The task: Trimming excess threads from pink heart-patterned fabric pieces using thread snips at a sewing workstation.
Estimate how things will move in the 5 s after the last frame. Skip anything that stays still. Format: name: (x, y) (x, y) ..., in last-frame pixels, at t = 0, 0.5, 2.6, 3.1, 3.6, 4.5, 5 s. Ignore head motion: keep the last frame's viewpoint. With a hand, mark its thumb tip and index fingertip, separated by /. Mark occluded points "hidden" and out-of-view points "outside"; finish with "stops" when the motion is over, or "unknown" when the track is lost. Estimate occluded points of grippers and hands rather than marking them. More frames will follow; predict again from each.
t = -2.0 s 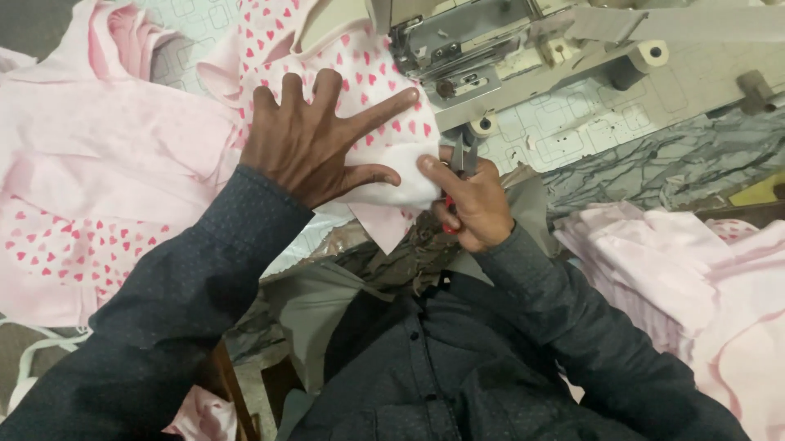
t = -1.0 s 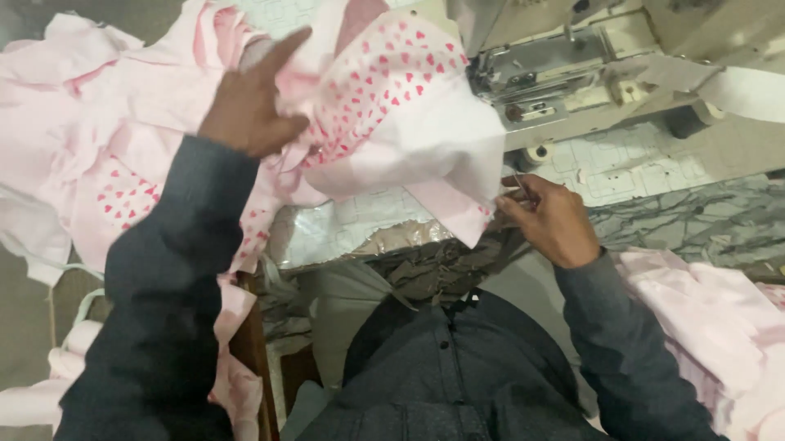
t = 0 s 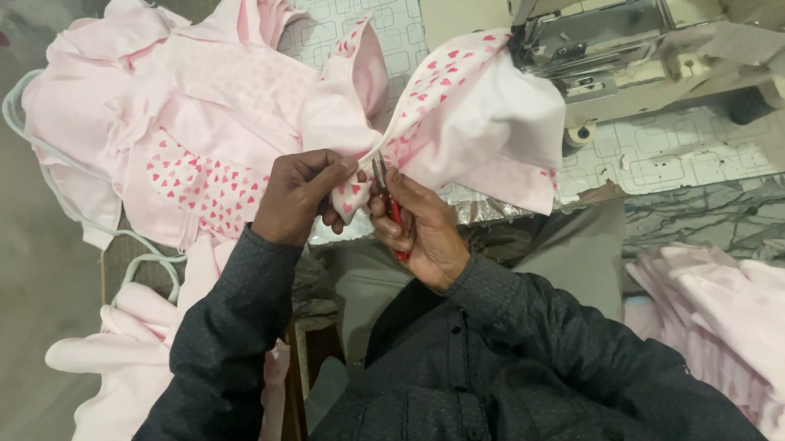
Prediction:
red-handled thread snips: (390, 206) (392, 205) (401, 289) (431, 276) (233, 321) outside hidden
pink fabric piece with bound edge: (341, 108) (340, 113) hidden (137, 387) (131, 398) outside outside
right hand: (392, 170)/(379, 189) (389, 168)/(389, 186) (388, 311)/(404, 305) (411, 290)/(427, 295) (204, 319)/(194, 325) (21, 336)/(9, 325) outside

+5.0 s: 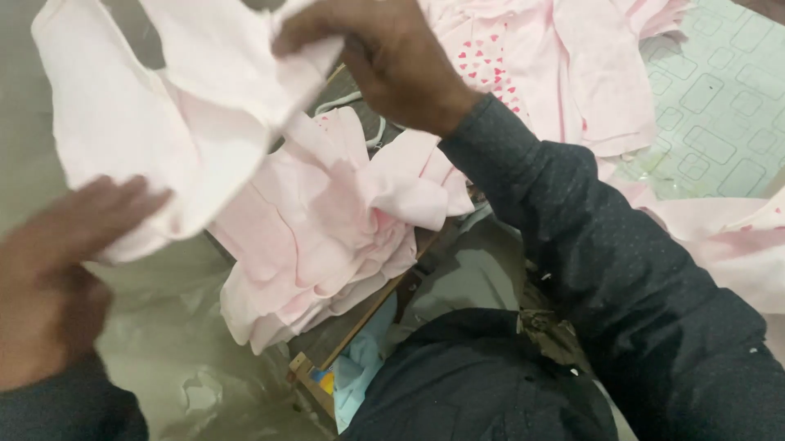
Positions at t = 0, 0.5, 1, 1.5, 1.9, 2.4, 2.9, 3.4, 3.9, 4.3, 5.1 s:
white and pink fabric piece with heart panels: (730, 245) (730, 245) (730, 245) (730, 245) (730, 245) (717, 232) (706, 269) (650, 250) (654, 256) (676, 243) (702, 210)
pink fabric piece with bound edge: (172, 116) (309, 202) (326, 191) (327, 205) (327, 205) (327, 205) (327, 205) (327, 205) (327, 205) hidden hidden
right hand: (349, 44)/(350, 61) (444, 200)/(409, 194) (493, 271)/(467, 265) (561, 359)/(538, 344) outside (750, 356)/outside (769, 418)/(755, 407) outside outside outside outside

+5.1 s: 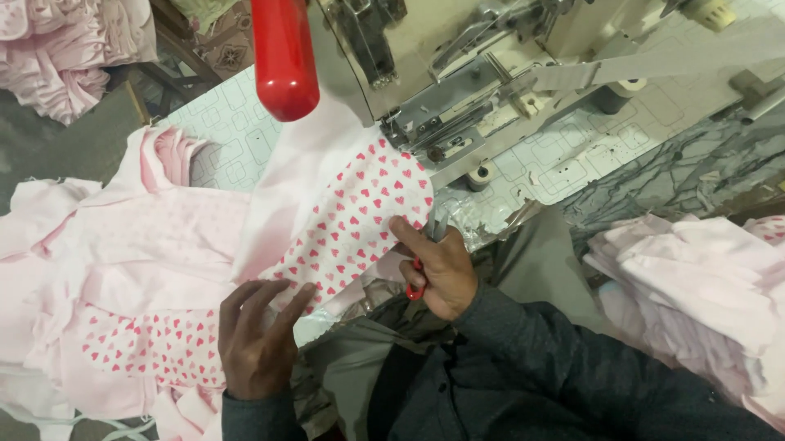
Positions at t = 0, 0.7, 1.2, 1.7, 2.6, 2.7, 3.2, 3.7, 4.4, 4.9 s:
red-handled thread snips: (427, 251) (469, 194) (470, 187) (470, 173) (449, 223) (447, 228) (437, 254) (503, 193) (443, 225) (507, 217)
white and pink fabric piece with heart panels: (337, 202) (357, 214) (350, 190) (350, 202) (351, 244) (357, 244) (363, 242) (397, 229) (368, 211) (374, 217)
left hand: (263, 303)/(306, 287) (429, 302)/(445, 283) (416, 221)/(424, 212) (403, 293)/(369, 280) (406, 349)/(410, 350) (414, 350)/(420, 346) (386, 200)/(401, 161) (391, 197)/(372, 165) (362, 230)/(357, 210) (399, 215)/(373, 190)
right hand: (400, 226)/(402, 238) (426, 189)/(450, 192) (413, 180)/(455, 186) (433, 177)/(459, 170) (425, 241)/(417, 238) (430, 237)/(421, 235) (396, 252)/(390, 253) (461, 214)/(458, 197) (416, 226)/(438, 203) (463, 209)/(457, 205)

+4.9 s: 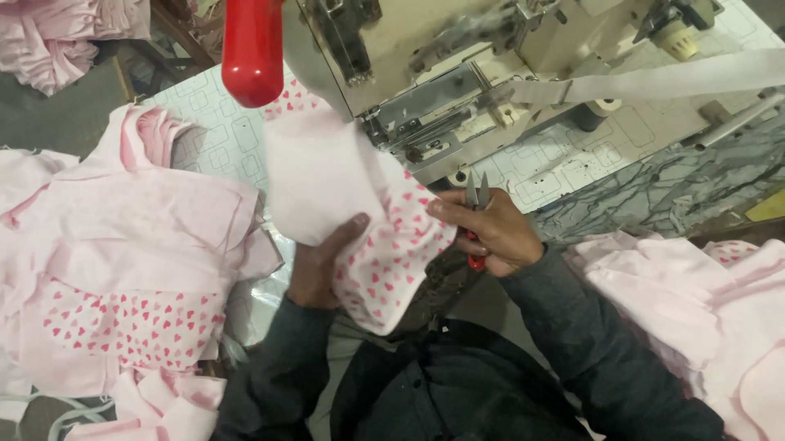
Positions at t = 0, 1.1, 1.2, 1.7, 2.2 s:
red-handled thread snips: (476, 218) (428, 218) (437, 202) (442, 197) (432, 213)
white and pink fabric piece with heart panels: (350, 208) (326, 160) (327, 167) (322, 161) (323, 156)
left hand: (371, 207)/(351, 183) (371, 230)/(377, 160) (375, 230)/(369, 160) (376, 199)/(365, 166) (330, 162)/(320, 131)
right hand: (434, 207)/(430, 203) (400, 205)/(398, 195) (401, 193)/(405, 186) (402, 179)/(427, 192) (390, 199)/(400, 211)

